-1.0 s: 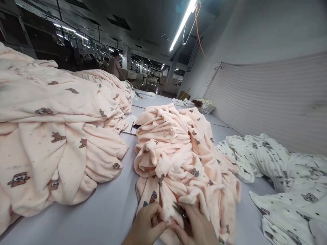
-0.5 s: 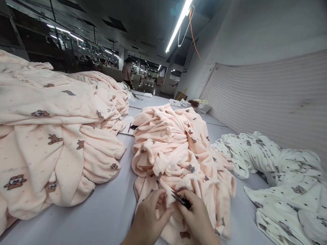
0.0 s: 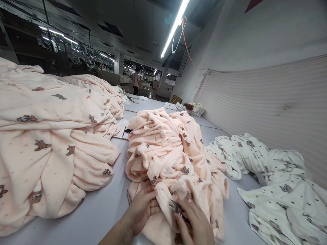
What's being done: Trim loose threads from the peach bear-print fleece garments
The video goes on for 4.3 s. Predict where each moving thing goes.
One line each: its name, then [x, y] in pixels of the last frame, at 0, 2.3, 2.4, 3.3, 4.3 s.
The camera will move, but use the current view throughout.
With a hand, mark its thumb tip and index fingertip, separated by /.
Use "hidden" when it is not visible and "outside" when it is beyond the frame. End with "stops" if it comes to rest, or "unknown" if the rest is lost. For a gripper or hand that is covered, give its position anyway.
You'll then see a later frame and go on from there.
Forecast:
black thread snips: [180, 213] [153, 224] [161, 221] [178, 196] [167, 204]
left hand: [161, 191]/[162, 187] [136, 224]/[138, 196] [138, 213]/[142, 194] [162, 193]/[167, 192] [147, 192]/[147, 188]
right hand: [177, 214]/[175, 202] [155, 229]/[153, 215] [164, 225]/[156, 215] [175, 195]/[172, 190] [160, 201]/[158, 206]

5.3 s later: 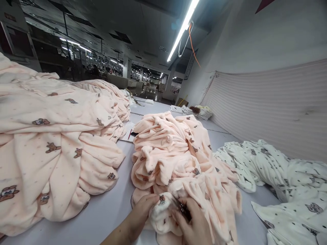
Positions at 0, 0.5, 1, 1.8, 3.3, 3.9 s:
black thread snips: [183, 210] [177, 209] [182, 208] [180, 198] [180, 183] [170, 200]
bundle of peach bear-print fleece garments: [179, 174] [178, 172] [180, 174] [180, 170] [181, 164] [180, 165]
left hand: [162, 196]/[166, 204] [166, 192]/[171, 201] [164, 192]/[164, 200] [174, 166]/[174, 169] [156, 195]/[156, 198] [150, 203]/[155, 204]
right hand: [175, 206]/[176, 203] [176, 208]/[173, 202] [178, 207]/[174, 201] [176, 201]/[175, 187] [175, 182]/[177, 184] [169, 200]/[164, 196]

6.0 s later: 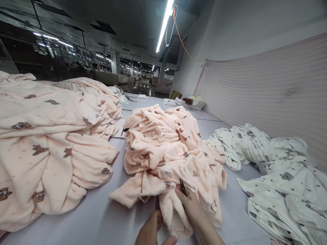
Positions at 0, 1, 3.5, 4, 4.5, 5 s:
black thread snips: [182, 188] [178, 206] [215, 213] [220, 215] [225, 217] [230, 219]
bundle of peach bear-print fleece garments: [171, 163] [171, 162] [178, 156] [166, 152] [172, 156] [179, 157]
left hand: [167, 231]/[164, 214] [166, 208]/[169, 197] [194, 179]/[192, 181] [191, 180]/[188, 180] [203, 219]/[213, 204] [216, 215]/[218, 199]
right hand: [176, 188]/[172, 190] [175, 204]/[170, 200] [211, 208]/[207, 207] [198, 202]/[193, 196] unknown

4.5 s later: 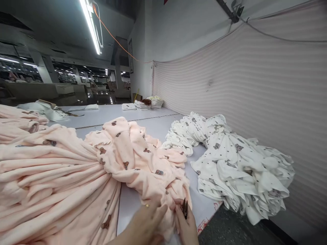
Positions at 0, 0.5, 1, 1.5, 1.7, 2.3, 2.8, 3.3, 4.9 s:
black thread snips: [172, 216] [177, 215] [172, 216] [172, 217] [166, 220] [175, 217] [182, 215] [176, 220] [166, 194]
bundle of peach bear-print fleece garments: [112, 176] [119, 175] [119, 176] [118, 178] [119, 178] [119, 177] [118, 180] [120, 177] [117, 177]
left hand: [152, 233]/[162, 208] [160, 222]/[163, 202] [155, 208]/[162, 212] [156, 212]/[161, 208] [157, 211]/[163, 205] [154, 228]/[154, 228] [164, 240]/[163, 224] [156, 218]/[157, 210] [155, 227]/[153, 234]

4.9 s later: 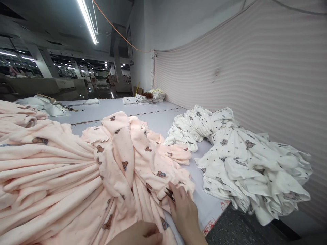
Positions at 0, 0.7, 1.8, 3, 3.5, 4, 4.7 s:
black thread snips: [170, 195] [165, 190] [175, 186] [197, 201] [190, 206] [187, 205] [191, 188]
bundle of peach bear-print fleece garments: [118, 177] [120, 174] [122, 171] stops
left hand: [159, 231]/[158, 239] [160, 194]/[162, 189] [162, 181]/[166, 175] [173, 217]/[170, 212] [174, 208]/[176, 198] [175, 195]/[177, 205] [172, 212]/[172, 209]
right hand: [172, 199]/[168, 188] [170, 194]/[165, 184] [172, 187]/[168, 181] [192, 202]/[188, 191] [190, 206]/[184, 200] [185, 204]/[183, 203] [194, 193]/[189, 183]

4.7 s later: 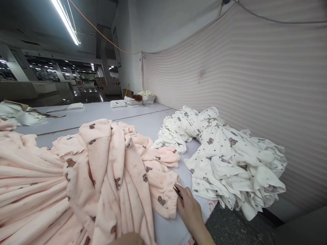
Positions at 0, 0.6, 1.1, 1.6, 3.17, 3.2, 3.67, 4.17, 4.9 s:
black thread snips: [178, 193] [181, 195] [171, 199] [169, 197] [190, 191] [189, 191] [170, 205] [180, 178] [174, 189]
bundle of peach bear-print fleece garments: [101, 185] [104, 183] [104, 181] [102, 182] [104, 180] [104, 180] [105, 180] [102, 177] [105, 174]
left hand: [156, 225]/[157, 221] [163, 198]/[161, 189] [157, 193]/[157, 180] [157, 191]/[158, 181] [160, 200]/[164, 199] [158, 200]/[163, 197] [148, 208]/[150, 209] unknown
right hand: [181, 199]/[176, 188] [176, 193]/[177, 194] [168, 199]/[165, 195] [167, 197]/[162, 192] [177, 186]/[176, 193] [177, 187]/[176, 191] [166, 208]/[160, 203] [178, 178]/[176, 179] [176, 192]/[170, 185]

